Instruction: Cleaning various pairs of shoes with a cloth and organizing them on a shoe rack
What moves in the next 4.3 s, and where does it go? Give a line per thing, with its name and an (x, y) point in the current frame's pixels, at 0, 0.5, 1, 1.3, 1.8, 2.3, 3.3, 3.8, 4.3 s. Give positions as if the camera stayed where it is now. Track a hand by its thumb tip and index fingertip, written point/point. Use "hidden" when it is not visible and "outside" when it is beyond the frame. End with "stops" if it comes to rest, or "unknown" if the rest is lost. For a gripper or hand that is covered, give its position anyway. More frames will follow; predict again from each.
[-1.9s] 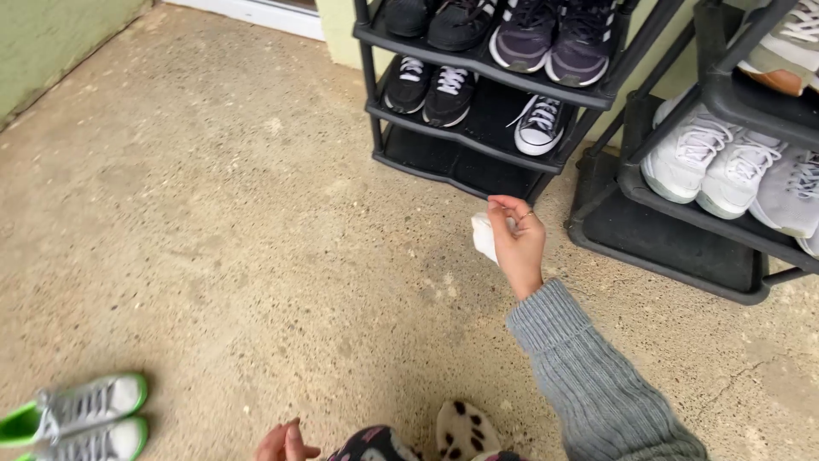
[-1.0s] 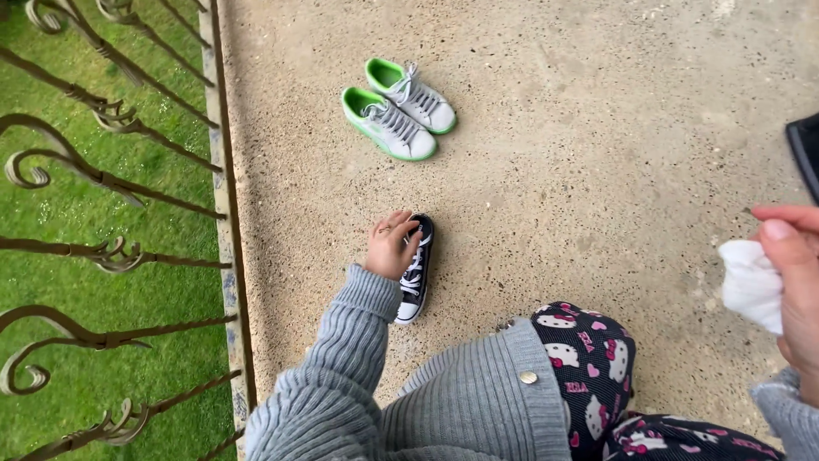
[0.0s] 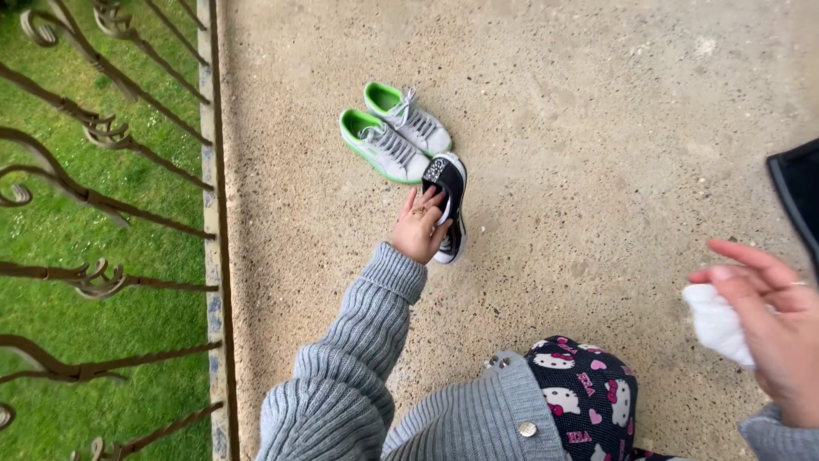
white cleaning cloth: (718, 324) (621, 340) (691, 352) (736, 351) outside outside (784, 211) (737, 229) (672, 261)
black canvas sneaker with white toe cap: (447, 207) (541, 175) (625, 204) (648, 230) (681, 258) (747, 294) (646, 224) (620, 207) (679, 227)
left hand: (450, 221)/(438, 225) (546, 152)/(532, 145) (600, 159)/(580, 151) (640, 213)/(621, 227) (717, 290)/(699, 256) (806, 357)/outside (727, 248)/(704, 226) (655, 250)/(665, 225) (740, 267)/(700, 245)
right hand: (715, 274)/(711, 245) (593, 309)/(629, 245) (666, 308)/(675, 272) (717, 307)/(728, 267) outside outside (771, 252)/(756, 225) (727, 269)/(708, 242) (709, 289)/(692, 266)

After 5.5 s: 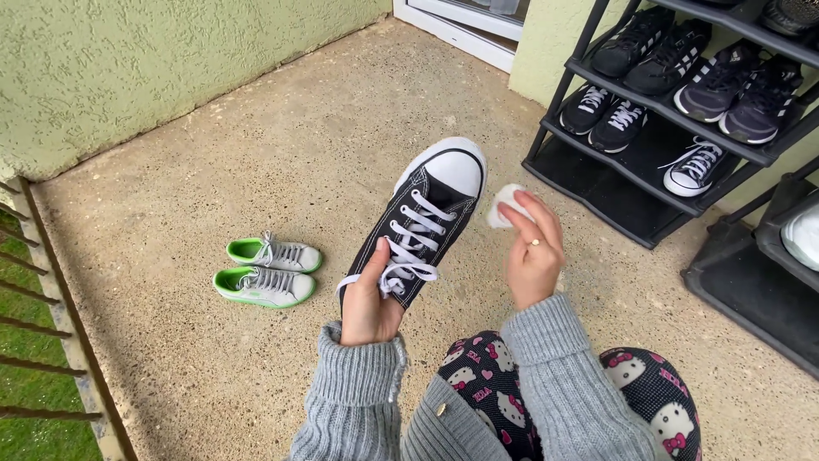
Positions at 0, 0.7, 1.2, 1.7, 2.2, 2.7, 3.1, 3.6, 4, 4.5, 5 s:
white cleaning cloth: (505, 205) (493, 172) (411, 257) (435, 196) (490, 219) (537, 134) (517, 117) (448, 221) (430, 172) (450, 244) (451, 228)
black canvas sneaker with white toe cap: (417, 224) (416, 227) (413, 196) (422, 186) (443, 191) (480, 157) (446, 156) (410, 164) (405, 160) (388, 153) (374, 159)
left hand: (388, 237)/(406, 228) (385, 240)/(406, 230) (373, 223)/(401, 208) (384, 214)/(409, 196) (397, 209)/(427, 194) (468, 222)/(453, 211) (433, 189)/(446, 193) (406, 204)/(431, 191) (408, 196)/(430, 180) (386, 195)/(409, 179) (375, 194)/(391, 174)
right hand: (515, 216)/(502, 206) (508, 189)/(490, 174) (425, 277)/(405, 266) (447, 224)/(427, 211) (486, 186)/(497, 156) (493, 126)/(520, 114) (514, 121)/(515, 93) (465, 243)/(445, 220) (446, 191)/(425, 171) (458, 266)/(444, 249) (458, 248)/(448, 229)

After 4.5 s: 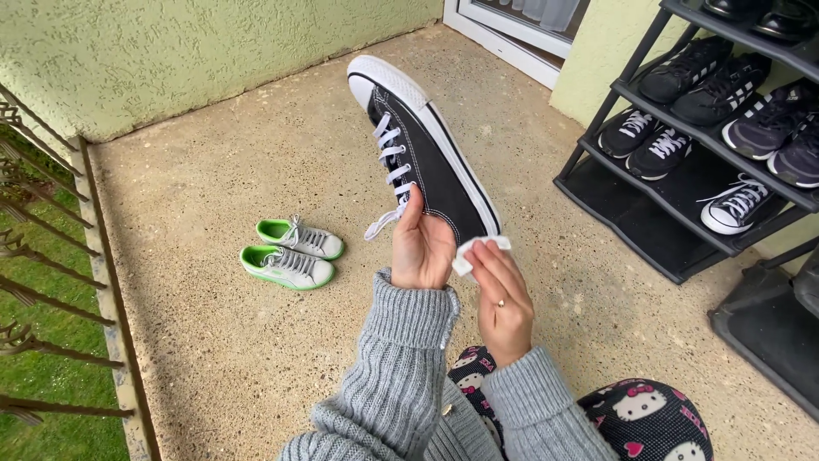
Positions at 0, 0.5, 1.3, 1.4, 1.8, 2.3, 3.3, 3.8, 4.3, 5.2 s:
white cleaning cloth: (476, 252) (480, 236) (474, 226) (472, 241) (497, 166) (521, 150) (598, 176) (572, 171) (494, 202) (544, 198)
black canvas sneaker with white toe cap: (425, 154) (411, 158) (446, 162) (448, 160) (480, 152) (467, 154) (539, 189) (466, 198) (472, 185) (460, 152)
left hand: (418, 195)/(442, 182) (408, 193)/(426, 175) (431, 216)/(448, 218) (431, 211)/(448, 214) (468, 198)/(467, 237) (447, 205)/(453, 237) (499, 292)/(486, 270) (458, 197)/(464, 201) (449, 196)/(463, 195) (423, 154)/(433, 143)
right hand: (481, 275)/(470, 256) (484, 257)/(476, 237) (488, 238)/(486, 224) (484, 251)/(482, 238) (504, 192)/(500, 172) (540, 146)/(534, 130) (588, 146)/(591, 144) (579, 170)/(585, 145) (497, 213)/(486, 203) (565, 194)/(552, 192)

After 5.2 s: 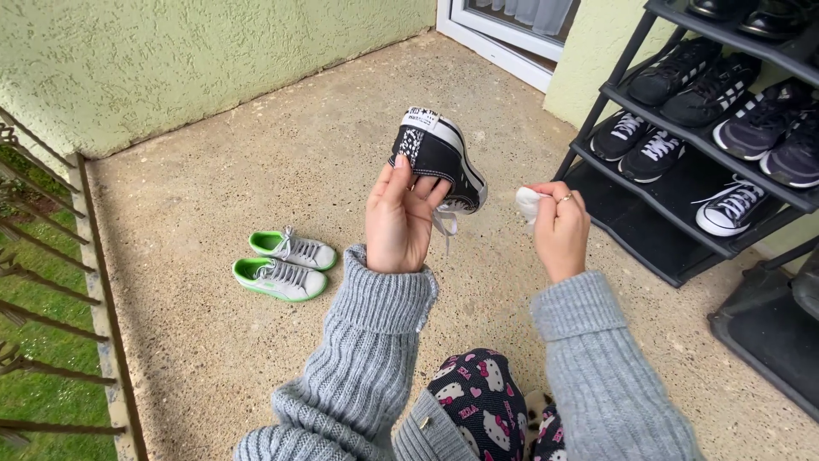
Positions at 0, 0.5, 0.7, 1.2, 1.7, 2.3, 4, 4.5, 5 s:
white cleaning cloth: (527, 205) (577, 256) (604, 266) (648, 292) (667, 316) (651, 310) hidden hidden (607, 251)
black canvas sneaker with white toe cap: (438, 161) (531, 156) (580, 166) (664, 184) (704, 206) (679, 241) (688, 197) stops
left hand: (400, 164)/(410, 153) (497, 134)/(509, 124) (553, 133)/(568, 125) (652, 135)/(678, 137) (574, 217)/(595, 221) (501, 282)/(515, 282) unknown
right hand: (548, 200)/(534, 198) (551, 233)/(586, 197) (584, 238)/(605, 222) (646, 262)/(669, 252) (669, 283)/(689, 278) (665, 278)/(662, 282) (638, 222)/(667, 201) (635, 231)/(666, 205) (601, 238)/(604, 232)

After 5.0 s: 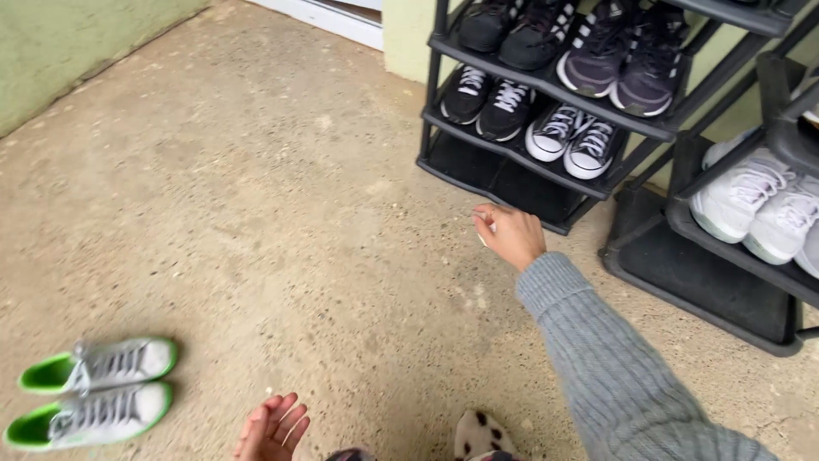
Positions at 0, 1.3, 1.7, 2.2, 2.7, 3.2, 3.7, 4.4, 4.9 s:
white cleaning cloth: (485, 236) hidden hidden hidden (435, 350) (359, 400) (363, 410) (366, 411) (345, 408)
gray sneaker with green sole: (90, 416) (90, 416) (102, 410) (82, 456) (60, 396) (176, 384) (213, 387) (227, 365) (207, 386)
left hand: (260, 412)/(278, 402) (69, 436)/(44, 435) (94, 429)/(60, 424) outside (71, 426)/(51, 428) outside outside outside/(117, 421) outside

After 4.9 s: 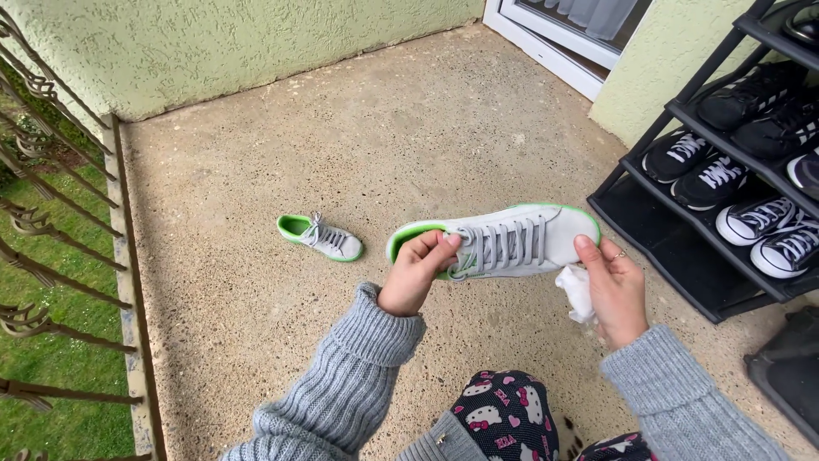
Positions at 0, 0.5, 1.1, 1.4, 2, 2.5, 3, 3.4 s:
white cleaning cloth: (576, 292) (574, 291) (606, 260) (598, 198) (443, 244) (413, 277) (503, 266) (558, 221)
gray sneaker with green sole: (496, 243) (499, 241) (442, 256) (461, 264) (453, 252) (470, 251) (457, 256) (449, 262)
left hand: (458, 233)/(457, 252) (459, 216)/(482, 225) (519, 273)/(495, 232) (522, 285)/(513, 246) (513, 268)/(503, 236) (512, 274)/(502, 247) (517, 276)/(508, 245) (504, 283)/(499, 244)
right hand: (579, 244)/(577, 235) (580, 239)/(581, 225) (639, 214)/(617, 205) (638, 187)/(628, 170) (456, 265)/(438, 236) (388, 303)/(367, 288) (487, 291)/(464, 273) (570, 241)/(553, 223)

